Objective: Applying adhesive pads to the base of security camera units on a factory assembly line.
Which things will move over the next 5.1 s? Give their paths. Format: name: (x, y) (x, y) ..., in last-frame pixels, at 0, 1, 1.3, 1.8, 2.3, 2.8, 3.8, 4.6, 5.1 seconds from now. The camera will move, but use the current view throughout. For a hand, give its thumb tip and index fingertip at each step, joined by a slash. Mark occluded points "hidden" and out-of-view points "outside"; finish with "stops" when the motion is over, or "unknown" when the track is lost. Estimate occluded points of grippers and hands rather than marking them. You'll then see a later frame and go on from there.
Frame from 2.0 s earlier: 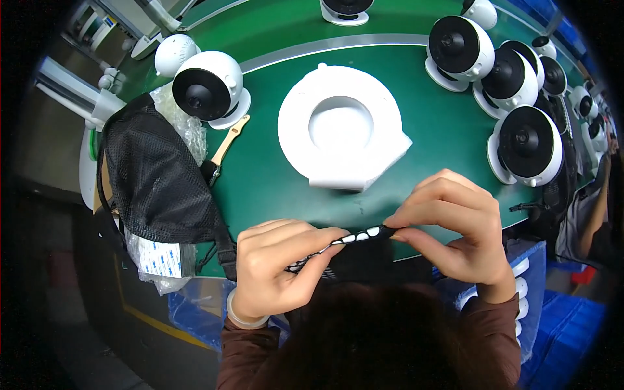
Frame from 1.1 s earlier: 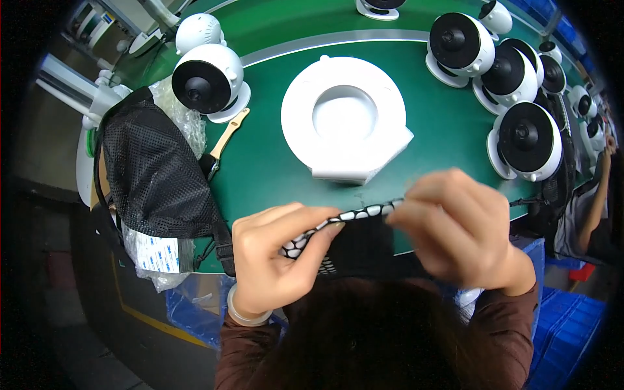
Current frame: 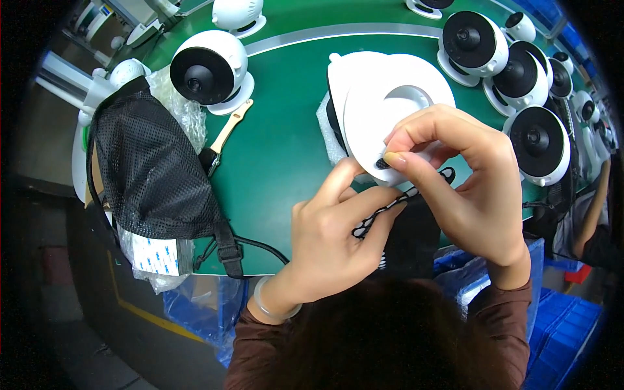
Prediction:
black adhesive pad sheet: (409, 234) (410, 231) (386, 260) (390, 257) (386, 257) (390, 253) (407, 222) (403, 223) (369, 229)
white security camera: (385, 112) (388, 114) (385, 119) (385, 119) (385, 119) (385, 119) (383, 122) (374, 124) (327, 132)
round black adhesive pad: (382, 163) (368, 164) stops
round black adhesive pad: hidden hidden hidden hidden hidden hidden (438, 148) (428, 145) (402, 163)
left hand: (390, 208)/(395, 194) (386, 215)/(386, 201) (353, 257)/(360, 234) (363, 248)/(362, 238) (365, 235)/(368, 226) (365, 226)/(370, 212) (371, 213)/(374, 199) (369, 213)/(372, 200) (332, 230)/(325, 215)
right hand: (404, 159)/(403, 150) (437, 137)/(425, 122) (418, 245)/(421, 221) (417, 236)/(423, 222) (409, 231)/(413, 219) (419, 230)/(419, 213) (444, 150)/(446, 148) (436, 143)/(447, 146) (300, 37)/outside

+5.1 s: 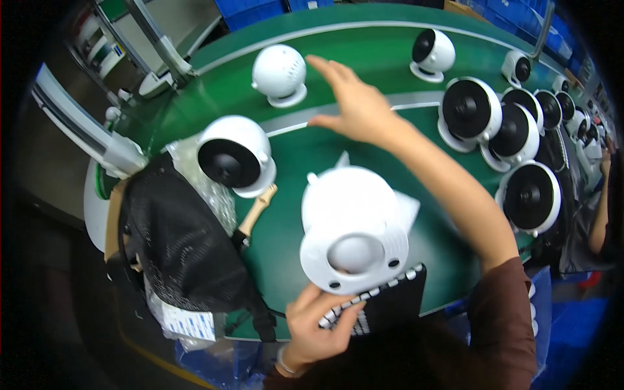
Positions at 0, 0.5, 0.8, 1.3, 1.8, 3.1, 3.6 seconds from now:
black adhesive pad sheet: (388, 300) (392, 304) (398, 303) (380, 327) (386, 328) (396, 303) (396, 304)
white security camera: (353, 229) (357, 228) (377, 224) stops
white security camera: (280, 73) (331, 82) (425, 115) (424, 124) stops
left hand: (357, 303)/(352, 293) (359, 310)/(355, 301) (366, 306)/(362, 296) (369, 323)/(370, 311) (369, 318)/(371, 311) (374, 298)/(375, 289) (374, 296)/(375, 287)
right hand: (316, 119)/(315, 59) (331, 108)/(315, 55) (439, 139)/(427, 84) (406, 307)/(407, 300) (414, 311)/(414, 301) (423, 208)/(427, 204) (441, 193)/(447, 173)

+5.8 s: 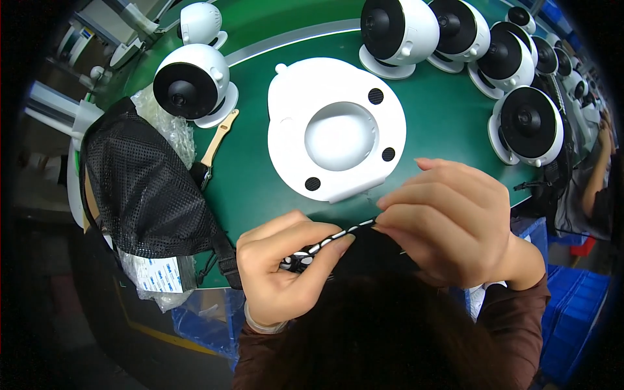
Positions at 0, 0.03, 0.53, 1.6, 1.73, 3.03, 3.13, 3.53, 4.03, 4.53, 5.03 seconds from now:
black adhesive pad sheet: (366, 252) (366, 251) (355, 228) (378, 225) (378, 227) (344, 264) (342, 266) (343, 264) (359, 253) (352, 227) (355, 244)
white security camera: (336, 129) (336, 129) (333, 126) (350, 118) (353, 122) (251, 12) outside stops
white security camera: (200, 24) (200, 24) (200, 24) (200, 24) (200, 24) (200, 24) (200, 24) outside (289, 80) (345, 132) (375, 126)
left hand: (335, 243)/(334, 233) (336, 241)/(335, 231) (334, 225)/(327, 214) (358, 219)/(351, 213) (356, 219)/(348, 211) (318, 266)/(309, 263) (317, 264)/(309, 260) (317, 267)/(310, 260) (334, 239)/(329, 233) (309, 211)/(308, 208) (326, 231)/(320, 222)
right hand: (395, 227)/(392, 214) (395, 227)/(392, 216) (403, 262)/(411, 266) (323, 118)/(327, 96) (311, 103)/(299, 66) (278, 24)/(264, 26) outside outside (268, 62)/(324, 58) (307, 165)/(283, 71) (378, 120)/(357, 33)

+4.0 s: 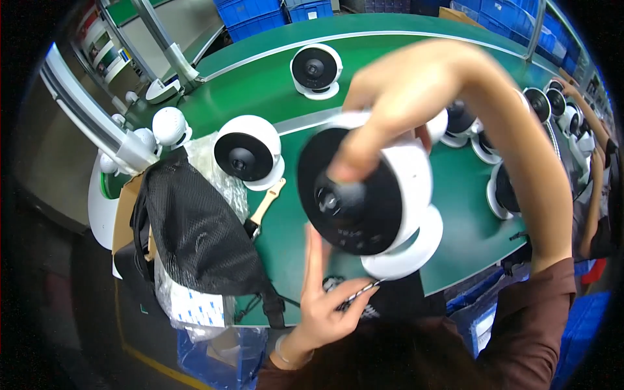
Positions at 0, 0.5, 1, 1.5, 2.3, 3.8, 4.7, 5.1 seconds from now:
black adhesive pad sheet: (385, 297) (380, 279) (382, 291) (410, 295) (398, 292) (406, 286) (403, 283) (389, 282)
white security camera: (369, 190) (375, 209) (395, 204) (391, 205) (391, 205) (399, 203) (403, 201) (356, 203)
round black adhesive pad: hidden hidden hidden hidden hidden (398, 247) (328, 247) (328, 247)
left hand: (366, 288)/(363, 282) (348, 266)/(347, 263) (360, 281)/(357, 274) (386, 287)/(388, 275) (378, 279)/(377, 273) (400, 265)/(404, 252) (392, 275)/(391, 266) (372, 266)/(370, 258)
right hand: (346, 167)/(371, 155) (357, 233)/(338, 158) (405, 201)/(394, 135) (429, 275)/(429, 265) (433, 275)/(433, 265) (413, 239)/(415, 235) (455, 230)/(458, 198) (398, 205)/(400, 166)

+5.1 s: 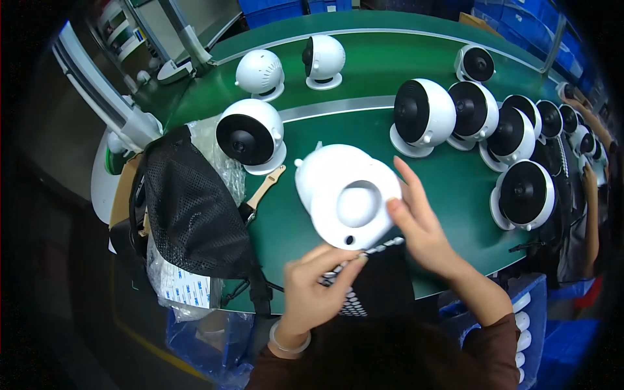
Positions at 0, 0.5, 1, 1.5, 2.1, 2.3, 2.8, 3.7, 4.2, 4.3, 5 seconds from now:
black adhesive pad sheet: (375, 280) (360, 292) (357, 295) (347, 289) (381, 298) (392, 299) (395, 300) (374, 302) (363, 299) (361, 299) (371, 273)
white security camera: (348, 195) (320, 194) (325, 193) (320, 194) (320, 194) (320, 194) (320, 194) (320, 194) (320, 194) (320, 194) (335, 198)
white security camera: (259, 73) (259, 73) (291, 53) (516, 195) (486, 185) stops
left hand: (359, 261)/(357, 253) (336, 282)/(335, 274) (332, 290)/(330, 281) (321, 282)/(319, 274) (365, 284)/(365, 273) (371, 292)/(367, 273) (373, 287)/(371, 277) (356, 287)/(361, 279) (348, 286)/(351, 277) (340, 283)/(342, 274) (347, 259)/(344, 245)
right hand: (391, 201)/(398, 162) (279, 80)/(305, 40) (279, 81)/(278, 31) (514, 242)/(537, 153) (416, 287)/(414, 254) (418, 270)/(423, 263) (412, 281)/(418, 274) (392, 281)/(395, 274) (387, 276)/(384, 270) (387, 279)/(385, 275) (383, 201)/(389, 197)

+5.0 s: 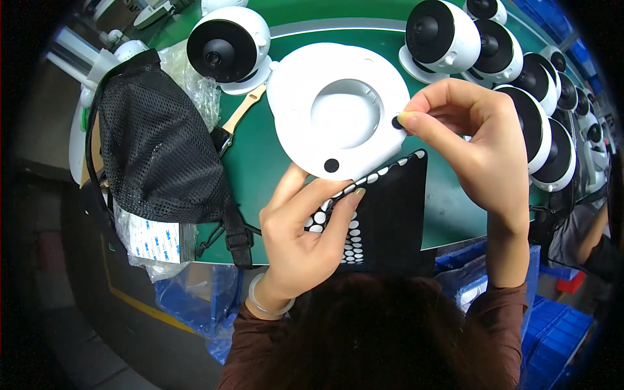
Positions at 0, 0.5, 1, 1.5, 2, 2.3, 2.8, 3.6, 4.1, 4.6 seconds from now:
black adhesive pad sheet: (382, 214) (380, 213) (374, 233) (384, 222) (377, 222) (375, 218) (380, 211) (373, 212) (372, 213) (370, 218)
white security camera: (338, 109) (337, 111) (339, 110) (339, 111) (339, 111) (337, 112) (342, 111) (336, 111) (337, 114) (326, 115)
round black adhesive pad: hidden hidden hidden hidden hidden hidden (410, 87) (369, 82) (362, 80) (362, 80)
left hand: (349, 195)/(347, 175) (349, 197)/(347, 178) (333, 233)/(334, 220) (348, 215)/(347, 203) (345, 215)/(342, 200) (343, 207)/(343, 187) (344, 210)/(345, 185) (345, 208)/(346, 188) (336, 211)/(338, 186) (328, 211)/(324, 187)
right hand: (405, 117)/(411, 115) (401, 117)/(414, 108) (427, 183)/(424, 148) (424, 179)/(425, 159) (409, 194)/(410, 182) (408, 192)/(408, 177) (430, 85)/(429, 75) (373, 75)/(389, 75) (426, 168)/(421, 148) (411, 187)/(412, 174)

